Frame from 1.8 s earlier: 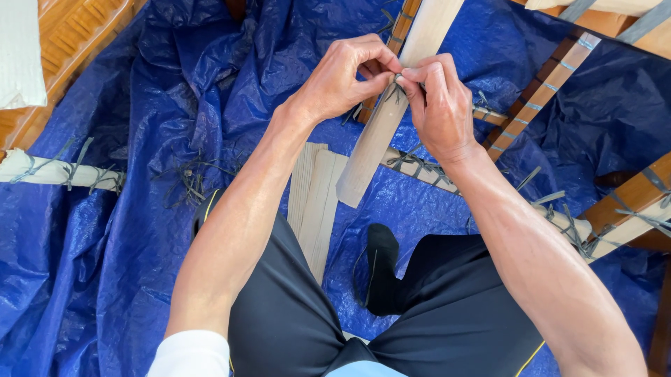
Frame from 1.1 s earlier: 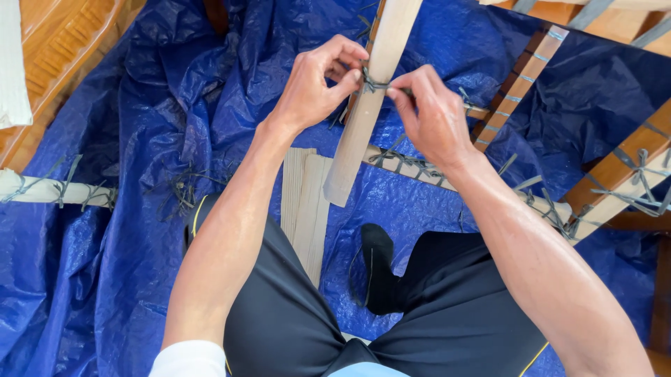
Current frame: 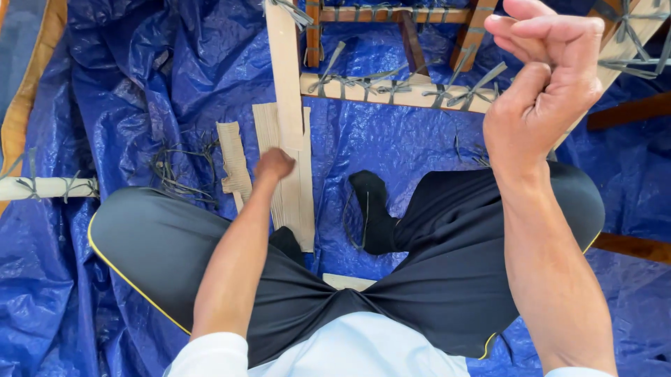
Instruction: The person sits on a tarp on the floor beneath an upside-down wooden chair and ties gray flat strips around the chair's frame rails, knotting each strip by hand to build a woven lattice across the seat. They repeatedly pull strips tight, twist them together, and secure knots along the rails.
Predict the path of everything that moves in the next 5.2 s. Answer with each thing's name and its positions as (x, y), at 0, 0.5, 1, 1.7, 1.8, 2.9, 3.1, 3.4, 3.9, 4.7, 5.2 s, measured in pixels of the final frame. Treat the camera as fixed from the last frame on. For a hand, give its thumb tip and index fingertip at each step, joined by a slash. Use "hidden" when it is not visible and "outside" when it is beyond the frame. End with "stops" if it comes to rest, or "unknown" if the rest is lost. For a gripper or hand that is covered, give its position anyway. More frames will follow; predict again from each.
gray flat tying strip: (366, 215) (361, 202) (342, 104) (283, 23) (276, 23) (288, 57) (287, 57) (288, 36) (286, 43) (283, 50) (289, 37)
left hand: (289, 158)/(283, 157) (365, 210)/(354, 210) (331, 99)/(336, 104) (284, 23)/(301, 34) (277, 19)/(292, 25) (273, 58)/(271, 40) (273, 55)/(271, 37) (252, 38)/(249, 27) (248, 46)/(239, 45) (239, 26)/(251, 15) (257, 26)/(259, 37)
right hand: (542, 52)/(525, 35) (481, 32)/(486, 28) (353, 116)/(342, 120) (320, 44)/(312, 43) (321, 44)/(309, 39) (265, 54)/(277, 53) (265, 51)/(280, 54) outside/(273, 1) (271, 27)/(267, 17) (266, 49)/(261, 43) (272, 35)/(275, 28)

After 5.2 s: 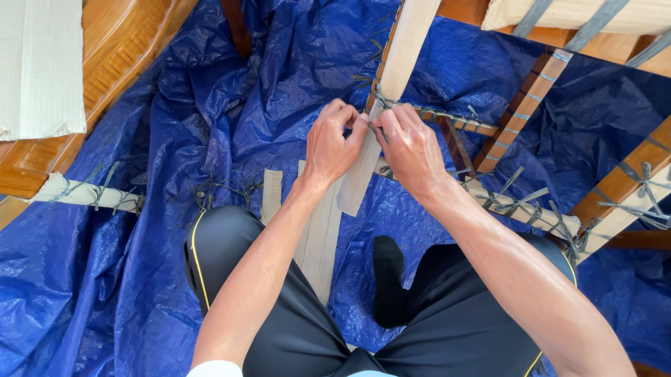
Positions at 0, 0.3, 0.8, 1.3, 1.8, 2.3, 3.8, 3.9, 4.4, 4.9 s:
gray flat tying strip: (371, 125) (373, 125) (377, 123) (367, 126) (358, 115) (367, 122) (367, 115) (367, 115) (377, 122) (395, 123)
left hand: (364, 118)/(358, 125) (367, 119)/(371, 129) (346, 100)/(350, 104) (366, 125)/(365, 121) (336, 105)/(333, 108) (364, 125)/(356, 123) (362, 119)/(365, 108) (362, 119)/(363, 112) (350, 107)/(351, 104) (328, 140)/(324, 127)
right hand: (376, 129)/(383, 126) (375, 134)/(380, 129) (397, 139)/(403, 139) (372, 128)/(381, 113) (377, 120)/(376, 116) (372, 125)/(366, 118) (373, 119)/(377, 114) (373, 119)/(377, 115) (402, 140)/(407, 137) (607, 323)/(614, 326)

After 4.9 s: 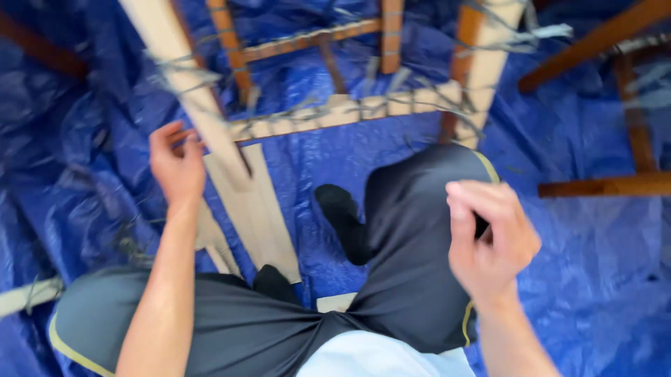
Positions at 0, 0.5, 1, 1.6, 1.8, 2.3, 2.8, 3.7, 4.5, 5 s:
gray flat tying strip: hidden hidden hidden (461, 162) (512, 142) (382, 65) (300, 36) outside (114, 14) (107, 17)
left hand: (191, 136)/(180, 125) (240, 208)/(228, 204) (208, 234)/(210, 229) (240, 229)/(226, 213) (222, 215)/(213, 209) (161, 145)/(160, 145) (169, 50)/(177, 45) outside/(126, 9) (97, 3)/(102, 1) (106, 10)/outside
right hand: (459, 191)/(461, 191) (474, 210)/(475, 207) (447, 171)/(449, 157) (469, 163)/(466, 165) (536, 155)/(522, 159) (437, 41)/(421, 76) outside outside (138, 23)/(125, 13) (139, 17)/(125, 3)

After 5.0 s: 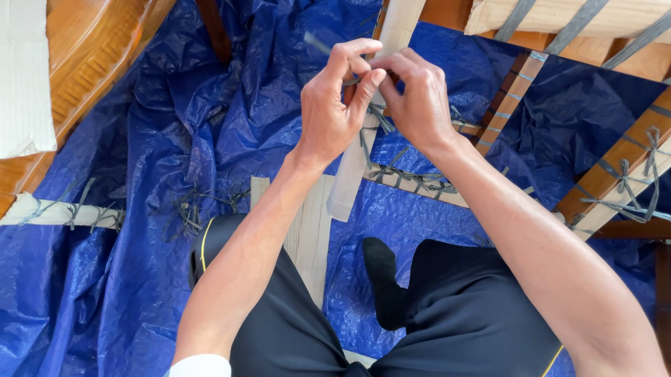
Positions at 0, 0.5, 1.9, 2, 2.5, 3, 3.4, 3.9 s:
left hand: (380, 70)/(370, 43) (352, 64)/(365, 46) (340, 60)/(346, 63) (339, 63)/(343, 66) (362, 67)/(355, 68) (358, 77)/(362, 62) stops
right hand: (374, 75)/(372, 63) (368, 74)/(374, 73) (388, 77)/(392, 78) (381, 72)/(386, 73) (369, 69)/(369, 66) (361, 69)/(369, 69) (369, 77)/(369, 68) (375, 70)/(377, 62)

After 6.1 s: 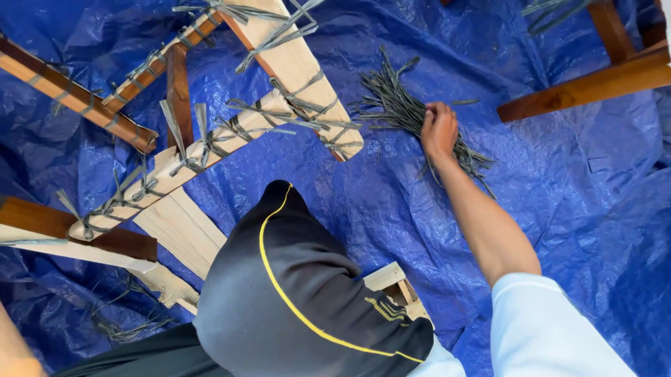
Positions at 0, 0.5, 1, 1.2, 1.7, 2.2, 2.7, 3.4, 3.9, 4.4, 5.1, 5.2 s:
gray flat tying strip: hidden (411, 103) (455, 29) (322, 12) outside outside outside outside outside outside outside outside
right hand: (428, 112)/(428, 109) (406, 104)/(409, 104) (452, 70)/(456, 73) (344, 91)/(356, 109) outside outside outside outside outside outside outside outside

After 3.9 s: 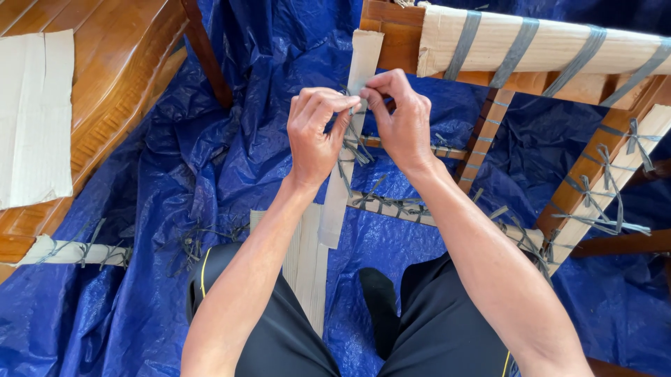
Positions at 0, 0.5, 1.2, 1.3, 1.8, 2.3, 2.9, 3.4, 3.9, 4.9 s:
gray flat tying strip: (360, 99) (338, 96) (343, 96) (340, 95) (349, 97) (346, 93) (339, 98) (336, 96) (347, 91) (341, 99)
left hand: (357, 105)/(355, 100) (326, 89)/(334, 78) (342, 86)/(346, 101) (339, 88)/(346, 99) (310, 71)/(315, 78) (345, 100)/(337, 101) (329, 91)/(322, 92) (336, 97)/(329, 98) (334, 99)/(337, 85) (330, 99)/(323, 87)
right hand: (367, 90)/(369, 81) (348, 99)/(347, 97) (347, 105)/(350, 97) (344, 107)/(348, 100) (373, 104)/(385, 107) (349, 95)/(358, 88) (348, 101)/(353, 100) (341, 99)/(342, 93) (348, 92)/(350, 90) (346, 103)/(349, 97)

